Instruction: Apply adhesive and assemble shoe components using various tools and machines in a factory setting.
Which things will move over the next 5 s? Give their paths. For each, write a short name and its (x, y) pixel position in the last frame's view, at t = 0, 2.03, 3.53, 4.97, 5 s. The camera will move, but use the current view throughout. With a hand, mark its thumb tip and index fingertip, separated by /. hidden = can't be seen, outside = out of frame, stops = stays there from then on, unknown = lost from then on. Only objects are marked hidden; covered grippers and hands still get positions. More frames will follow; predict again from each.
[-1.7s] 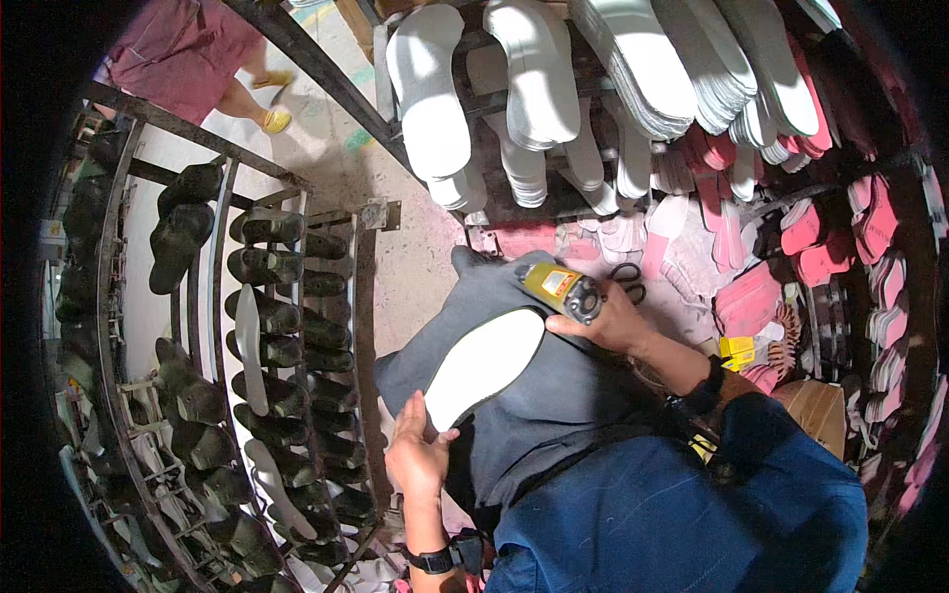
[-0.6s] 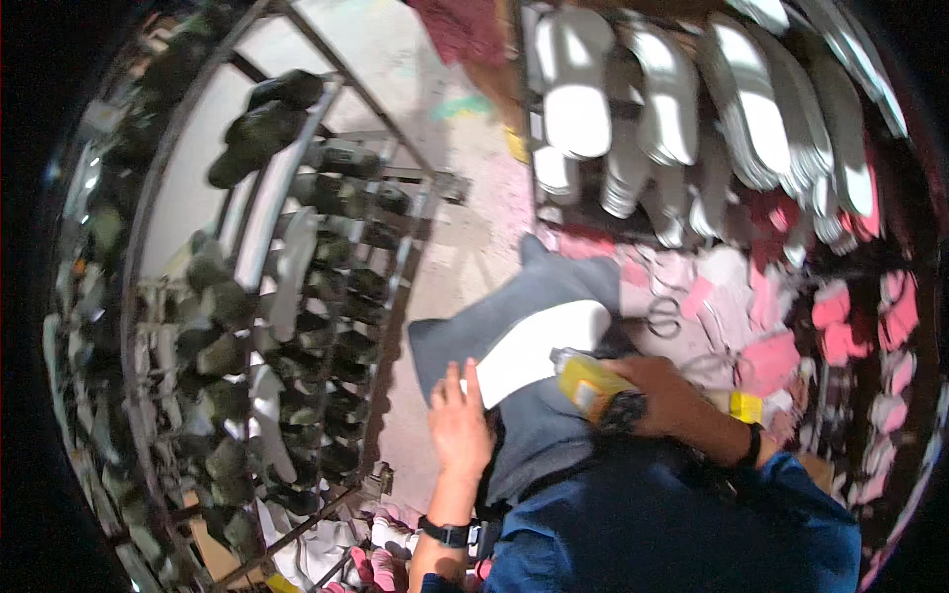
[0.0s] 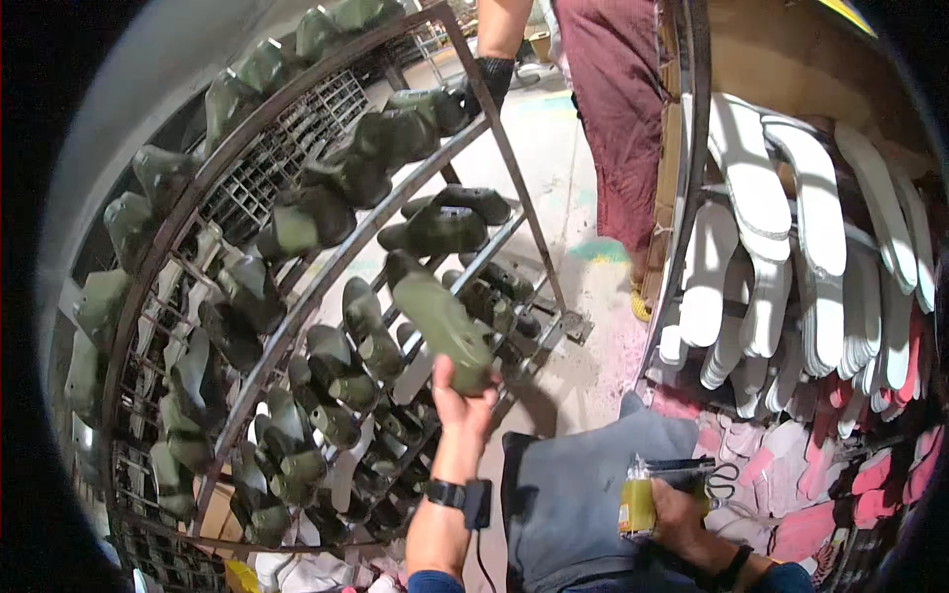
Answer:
yellow pneumatic staple gun: (644, 497) hidden (677, 469) (683, 431) (686, 431)
green shoe last: (440, 322) (392, 296) stops
green shoe last: (433, 233) (433, 233) (563, 379) (595, 465) (599, 463)
white insole: (414, 374) (414, 374) hidden (622, 476) (625, 475)
left hand: (443, 356)/(461, 344) (512, 264)/(504, 255) (482, 461)/(506, 440) (555, 514)/(561, 478) (560, 514)/(568, 478)

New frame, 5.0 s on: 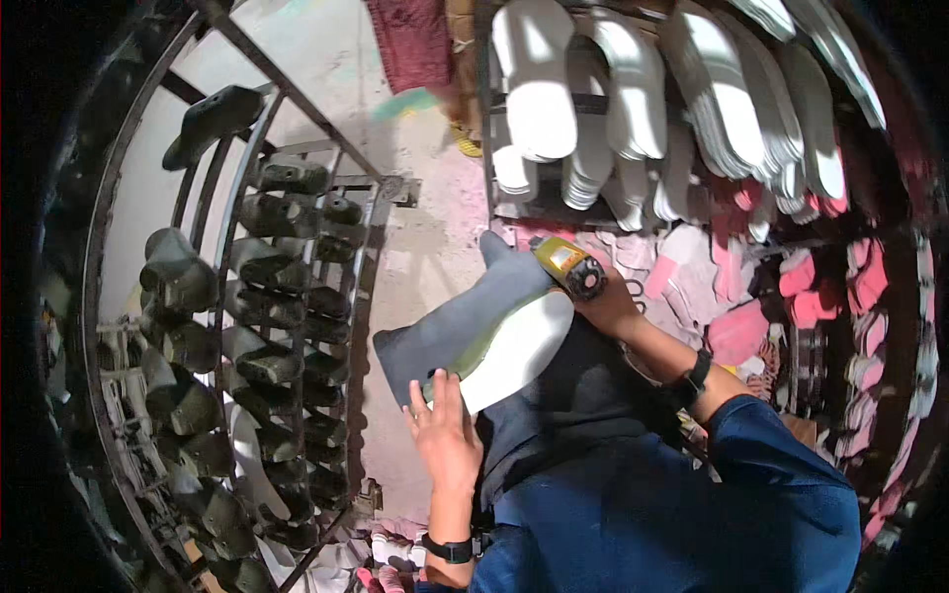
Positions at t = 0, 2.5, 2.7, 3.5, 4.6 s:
yellow pneumatic staple gun: (568, 265) (602, 364) (517, 436) stops
green shoe last: (477, 353) (168, 229) (168, 240) stops
left hand: (469, 420)/(454, 378) (196, 264)/(225, 226) (273, 263)/(294, 246) (443, 340)/(435, 327) (251, 386)/(340, 251)
right hand: (553, 296)/(565, 267) (530, 419)/(520, 408) (527, 414)/(519, 399) unknown

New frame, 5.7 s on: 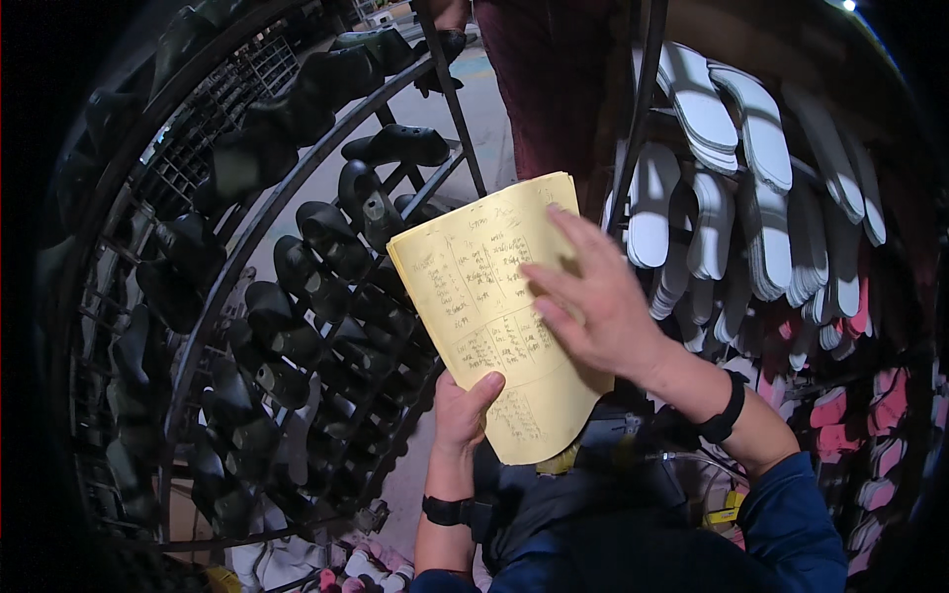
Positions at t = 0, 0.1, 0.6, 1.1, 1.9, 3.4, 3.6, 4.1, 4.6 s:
yellow paper sheets: (501, 314) (502, 317) (495, 315) (492, 320) (488, 324) (495, 284) (499, 270) (522, 252) (511, 250)
left hand: (500, 378)/(496, 343) (502, 378)/(495, 343) (498, 369)/(495, 335) (476, 354)/(488, 325) (451, 339)/(481, 317) (416, 308)/(450, 280) (444, 310)/(429, 276) (503, 322)/(513, 281) (515, 322)/(515, 263)
right hand: (544, 305)/(529, 267) (508, 336)/(494, 296) (534, 317)/(528, 280) (513, 382)/(498, 353) (530, 381)/(523, 352) (574, 291)/(570, 258) (573, 295)/(566, 271) (585, 274)/(578, 257) (576, 277)/(570, 259)

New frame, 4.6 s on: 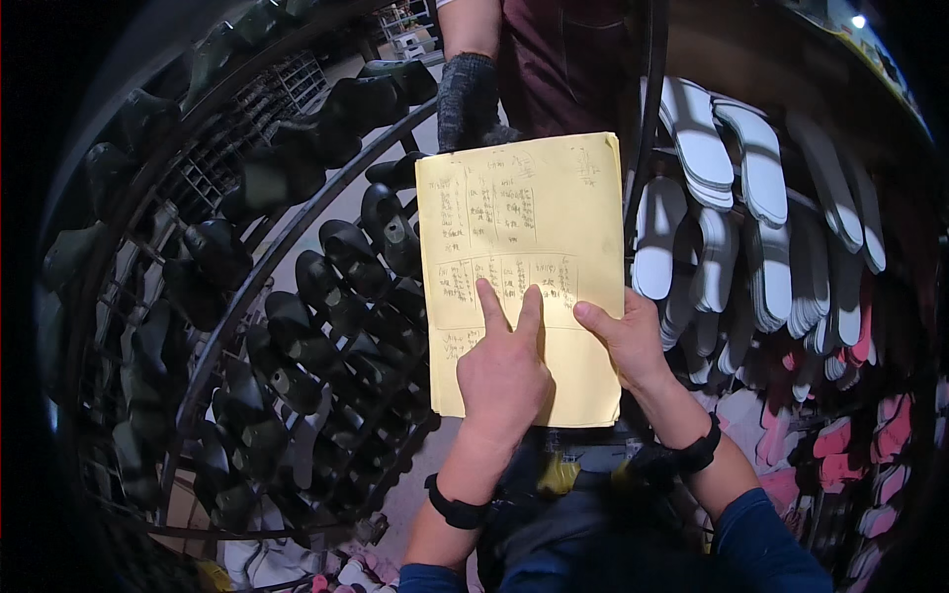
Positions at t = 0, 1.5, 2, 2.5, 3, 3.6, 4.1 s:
yellow paper sheets: (520, 279) (525, 277) (548, 257) (563, 235) (566, 167) outside hidden
left hand: (520, 346)/(523, 291) (585, 365)/(578, 332) (536, 279)/(533, 241) (433, 335)/(425, 311) (442, 287)/(434, 237) (467, 269)/(438, 189) (496, 472)/(495, 452)
right hand: (579, 306)/(574, 289) (580, 305)/(577, 290) (596, 292)/(589, 279) (613, 267)/(606, 253) (622, 183)/(609, 165) outside (582, 502)/(571, 484)

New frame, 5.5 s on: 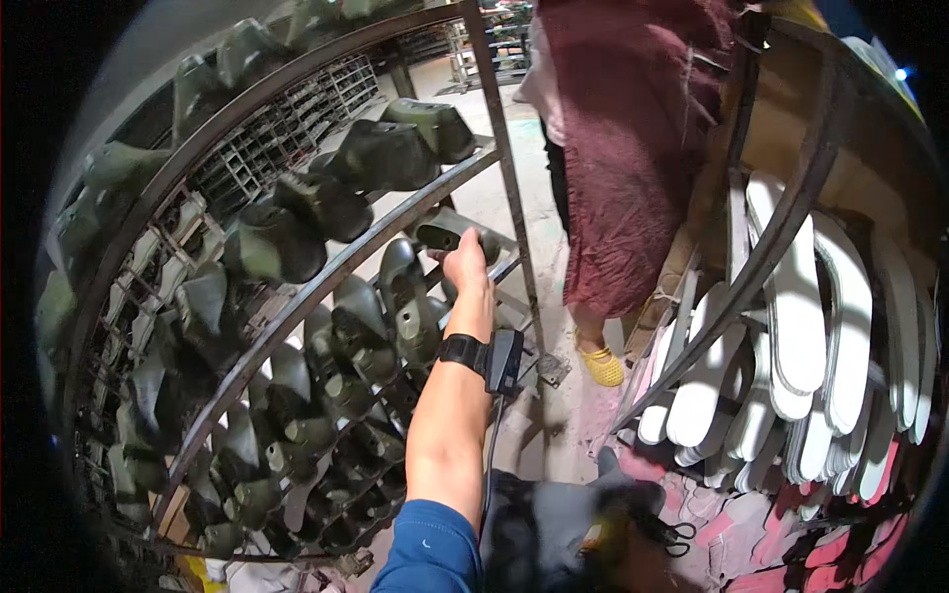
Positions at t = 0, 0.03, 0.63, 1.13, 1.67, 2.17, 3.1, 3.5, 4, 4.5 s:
yellow pneumatic staple gun: (608, 531) (602, 532) (676, 511) (640, 504) (641, 508) (663, 499) (648, 510) (657, 507) (649, 509) (654, 502)
green shoe last: (452, 233) (446, 235) (557, 562) (557, 560) (557, 558) (556, 556) (588, 552) (560, 553) (552, 557) (548, 548)
white insole: (298, 501) (298, 501) hidden hidden hidden hidden hidden (410, 464) (494, 476) (442, 472)
left hand: (466, 231)/(448, 242) (459, 230)/(453, 239) (476, 537)/(498, 533) (505, 545)/(520, 533) (574, 498)/(605, 489) (476, 519)/(471, 516) (393, 467)/(353, 448) (398, 522)/(373, 499) (469, 532)/(446, 504) (448, 531)/(424, 511)
right hand: (597, 553)/(610, 523) (598, 555)/(615, 520) (654, 537)/(666, 522) (621, 521)/(640, 501) (621, 526)/(645, 502) (640, 519)/(654, 508) (615, 527)/(634, 510) (630, 523)/(645, 509) stops

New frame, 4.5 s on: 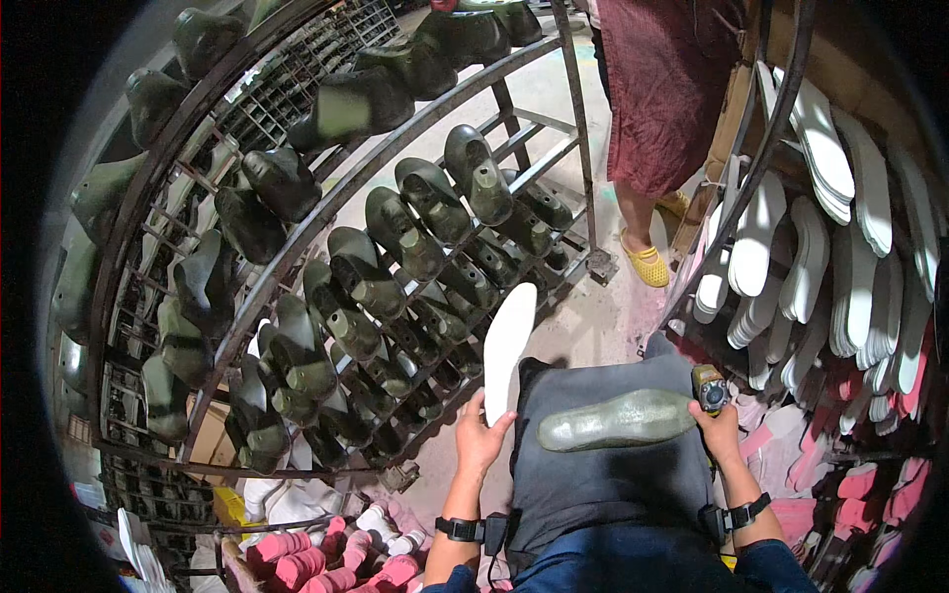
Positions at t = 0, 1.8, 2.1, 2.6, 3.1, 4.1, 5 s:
yellow pneumatic staple gun: (709, 390) (685, 389) (686, 395) (679, 389) (674, 384) (690, 383) (700, 391)
white insole: (507, 348) (757, 310) (846, 274) (858, 268) (912, 291) hidden (697, 222)
left hand: (511, 414)/(486, 395) (704, 391)/(705, 343) (835, 328)/(807, 290) (858, 305)/(828, 271) (847, 412)/(865, 319) unknown
right hand: (690, 408)/(701, 397) (675, 405)/(689, 397) (672, 406)/(691, 380) (675, 386)/(686, 364) (650, 392)/(657, 376) (682, 399)/(698, 380) (683, 404)/(697, 386)

